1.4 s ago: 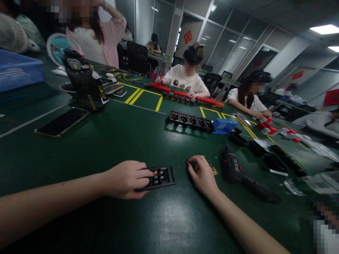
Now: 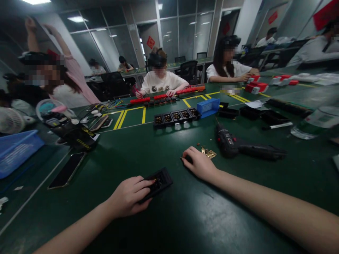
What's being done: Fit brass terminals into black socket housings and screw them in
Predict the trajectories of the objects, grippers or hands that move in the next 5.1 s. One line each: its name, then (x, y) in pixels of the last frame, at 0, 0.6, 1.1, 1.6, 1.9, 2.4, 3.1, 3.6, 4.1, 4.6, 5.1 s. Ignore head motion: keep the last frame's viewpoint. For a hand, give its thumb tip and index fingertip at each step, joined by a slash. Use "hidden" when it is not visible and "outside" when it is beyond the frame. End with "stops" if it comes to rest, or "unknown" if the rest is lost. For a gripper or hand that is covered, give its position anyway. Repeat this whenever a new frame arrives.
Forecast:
black socket housing: (155, 184) (155, 185) (154, 184) (154, 182) (155, 183) (153, 180) (152, 187) (151, 187) (149, 185) stops
left hand: (149, 196)/(151, 193) (147, 195)/(152, 193) (146, 194)/(152, 192) (149, 194)/(150, 192) (149, 197)/(149, 192) (149, 193)/(144, 189) (152, 201)/(146, 194) (151, 202)/(144, 197) (150, 198)/(143, 195) (151, 198)/(145, 195) (151, 196)/(145, 192)
right hand: (184, 159)/(183, 159) (184, 159)/(184, 159) (184, 160)/(185, 159) (183, 160)/(184, 159) (183, 159)/(183, 159) (182, 159)/(182, 160) (160, 187)/(158, 183) (153, 183)/(154, 181) (150, 181)/(152, 180) (149, 182)/(154, 180) (151, 188)/(151, 183)

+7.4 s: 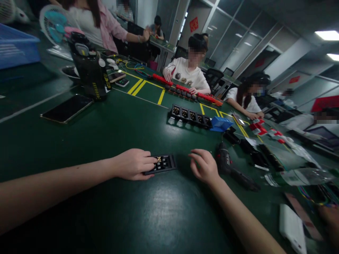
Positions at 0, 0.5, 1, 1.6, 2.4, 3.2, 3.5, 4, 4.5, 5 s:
black cordless screwdriver: (229, 167) (226, 163) (239, 175) (217, 220) (216, 220) (209, 234) (222, 226) (226, 180) (233, 166) (233, 166)
right hand: (194, 161)/(189, 155) (228, 174)/(228, 162) (231, 182)/(232, 173) (195, 240)/(190, 235) (197, 239)/(190, 244) outside/(189, 222) (207, 235)/(203, 203) (227, 190)/(226, 177) (219, 161)/(219, 155) (204, 156)/(206, 157)

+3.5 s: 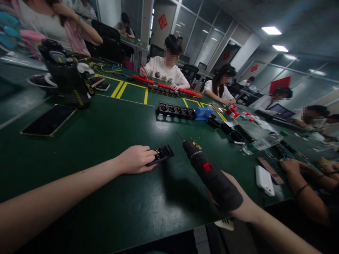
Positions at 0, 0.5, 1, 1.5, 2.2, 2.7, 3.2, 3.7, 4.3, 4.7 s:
black cordless screwdriver: (215, 180) (215, 156) (219, 142) stops
flat brass terminal: (198, 147) (198, 147) (198, 147) (196, 145) (195, 143) (196, 146) (193, 146) (190, 156) (188, 152) (189, 153)
right hand: (207, 192)/(200, 173) (217, 164)/(214, 155) (207, 143)/(207, 138) (194, 142)/(197, 142) (197, 141)/(195, 144) (196, 143)/(196, 147) (196, 143)/(196, 145) (196, 149)/(191, 145) (191, 153)/(188, 153) (190, 155)/(190, 155)

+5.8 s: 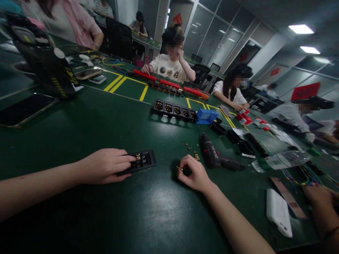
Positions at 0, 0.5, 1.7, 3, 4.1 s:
flat brass terminal: (179, 168) (180, 169) (195, 156) (193, 157) (191, 157)
right hand: (180, 171)/(181, 169) (181, 172)/(182, 169) (195, 158)/(195, 157) (194, 159)/(193, 156) (193, 160)/(192, 158)

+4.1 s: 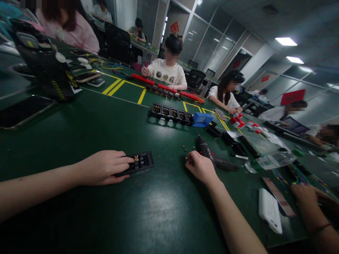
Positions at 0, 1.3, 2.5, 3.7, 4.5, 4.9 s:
flat brass terminal: (188, 159) (187, 160) (171, 159) hidden hidden hidden
left hand: (125, 174)/(132, 169) (125, 174)/(130, 169) (127, 175)/(126, 172) (127, 180)/(127, 172) (127, 180)/(122, 173) (128, 181)/(121, 173)
right hand: (190, 161)/(188, 159) (188, 163)/(187, 161) (173, 161)/(174, 162) (146, 166)/(149, 167) stops

